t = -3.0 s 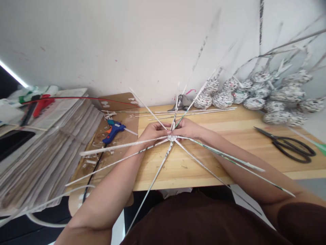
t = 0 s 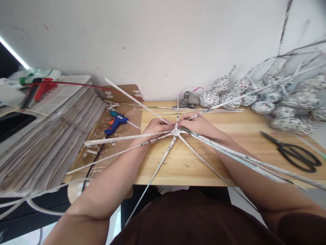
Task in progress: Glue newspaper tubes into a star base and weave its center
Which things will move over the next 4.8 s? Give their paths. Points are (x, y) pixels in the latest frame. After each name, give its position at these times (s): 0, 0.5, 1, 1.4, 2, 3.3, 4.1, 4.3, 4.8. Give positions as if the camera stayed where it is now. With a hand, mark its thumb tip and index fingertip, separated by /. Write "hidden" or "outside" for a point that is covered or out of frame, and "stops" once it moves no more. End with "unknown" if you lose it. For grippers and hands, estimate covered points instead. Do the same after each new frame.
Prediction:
woven newspaper tube star base: (176, 132) (175, 128) (175, 129) (175, 130) (173, 123) (170, 126) (172, 129) (173, 129) (170, 127)
left hand: (177, 129)/(175, 125) (175, 126)/(172, 122) (175, 125)/(174, 123) (176, 126)/(172, 122) (173, 120)/(172, 118) (171, 119)/(171, 117) (175, 127)/(173, 123) (175, 125)/(172, 122) (171, 123)/(169, 117)
right hand: (178, 123)/(179, 128) (179, 123)/(183, 126) (178, 124)/(182, 124) (178, 123)/(181, 126) (181, 116)/(179, 112) (175, 123)/(177, 122) (175, 126)/(175, 127) (175, 126)/(175, 128) (174, 120)/(179, 130)

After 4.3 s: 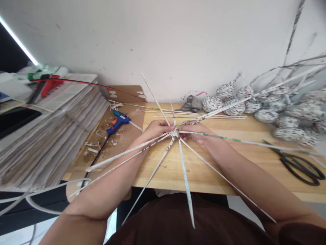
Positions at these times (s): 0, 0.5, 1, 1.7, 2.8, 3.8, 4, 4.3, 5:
left hand: (177, 129)/(175, 126) (174, 127)/(172, 120) (173, 126)/(171, 120) (176, 132)/(177, 128) (177, 129)/(173, 122) (178, 131)/(176, 127) (177, 130)/(176, 126) (178, 130)/(176, 126) (175, 125)/(173, 122)
right hand: (177, 129)/(177, 131) (176, 123)/(181, 133) (176, 122)/(181, 136) (177, 137)/(174, 133) (179, 123)/(182, 130) (194, 111)/(199, 93) (199, 105)/(196, 95) (184, 122)/(181, 120) (181, 122)/(183, 126)

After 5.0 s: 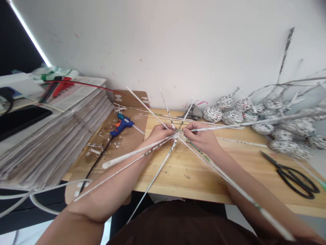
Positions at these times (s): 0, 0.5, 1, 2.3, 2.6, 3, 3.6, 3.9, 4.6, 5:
left hand: (177, 132)/(175, 129) (176, 131)/(174, 127) (179, 132)/(176, 132) (182, 133)/(176, 135) (180, 135)/(175, 136) (184, 134)/(180, 135) (182, 132)/(176, 132) (181, 132)/(176, 131) (182, 135)/(178, 135) (184, 134)/(179, 134)
right hand: (184, 129)/(185, 133) (182, 136)/(180, 138) (183, 138)/(181, 131) (182, 135)/(182, 136) (182, 134)/(184, 136) (181, 135)/(183, 139) (179, 137)/(179, 140) (177, 135)/(180, 138) (180, 134)/(181, 137) (184, 130)/(184, 132)

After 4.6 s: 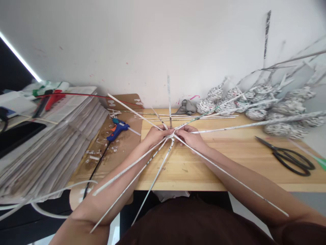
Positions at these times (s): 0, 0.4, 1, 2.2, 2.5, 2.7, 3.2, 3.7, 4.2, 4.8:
woven newspaper tube star base: (172, 135) (173, 135) (171, 133) (172, 134) (170, 134) (170, 134) (170, 127) (181, 119) (181, 113) (178, 130)
left hand: (175, 131)/(173, 132) (177, 129)/(173, 131) (175, 128)/(171, 130) (175, 129)/(172, 131) (175, 129)/(172, 130) (174, 128)/(170, 128) (172, 120)/(168, 122) (180, 116)/(178, 110) (173, 120)/(174, 114) (178, 132)/(179, 127)
right hand: (174, 130)/(176, 133) (177, 126)/(177, 128) (174, 131)/(176, 132) (177, 134)/(174, 133) (176, 138)/(173, 136) (178, 137)/(173, 133) (171, 128)/(172, 129) (185, 115)/(185, 117) (183, 104)/(183, 106) (178, 126)/(180, 126)

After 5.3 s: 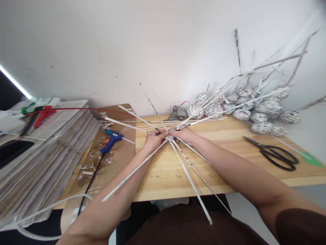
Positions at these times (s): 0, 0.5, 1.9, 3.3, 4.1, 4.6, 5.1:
woven newspaper tube star base: (169, 137) (166, 137) (164, 137) (165, 137) (165, 136) (163, 136) (158, 132)
left hand: (171, 132)/(169, 131) (167, 133)/(166, 133) (167, 132)/(162, 133) (167, 134)/(167, 134) (166, 132)/(165, 130) (166, 131)/(162, 132) (160, 127)/(156, 125)
right hand: (168, 134)/(170, 134) (167, 132)/(169, 133) (170, 135)/(168, 134) (169, 131)/(170, 135) (172, 133)/(173, 131) (170, 135)/(170, 134) (172, 126)/(170, 134)

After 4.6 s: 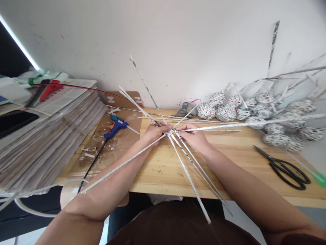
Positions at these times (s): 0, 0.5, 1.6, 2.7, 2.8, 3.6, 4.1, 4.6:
woven newspaper tube star base: (170, 131) (166, 127) (175, 131) (182, 133) (182, 132) (194, 129) (180, 134) (176, 132)
left hand: (175, 127)/(170, 127) (169, 121)/(164, 119) (178, 128)/(171, 124) (181, 136)/(180, 125) (181, 134)/(180, 125) (180, 128)/(183, 128) (181, 134)/(180, 128) (178, 129)/(173, 124)
right hand: (177, 131)/(178, 131) (182, 123)/(179, 130) (176, 127)/(177, 126) (182, 126)/(183, 130) (183, 125)/(184, 128) (192, 123)/(195, 126) (178, 127)/(178, 129) (174, 126)/(175, 127)

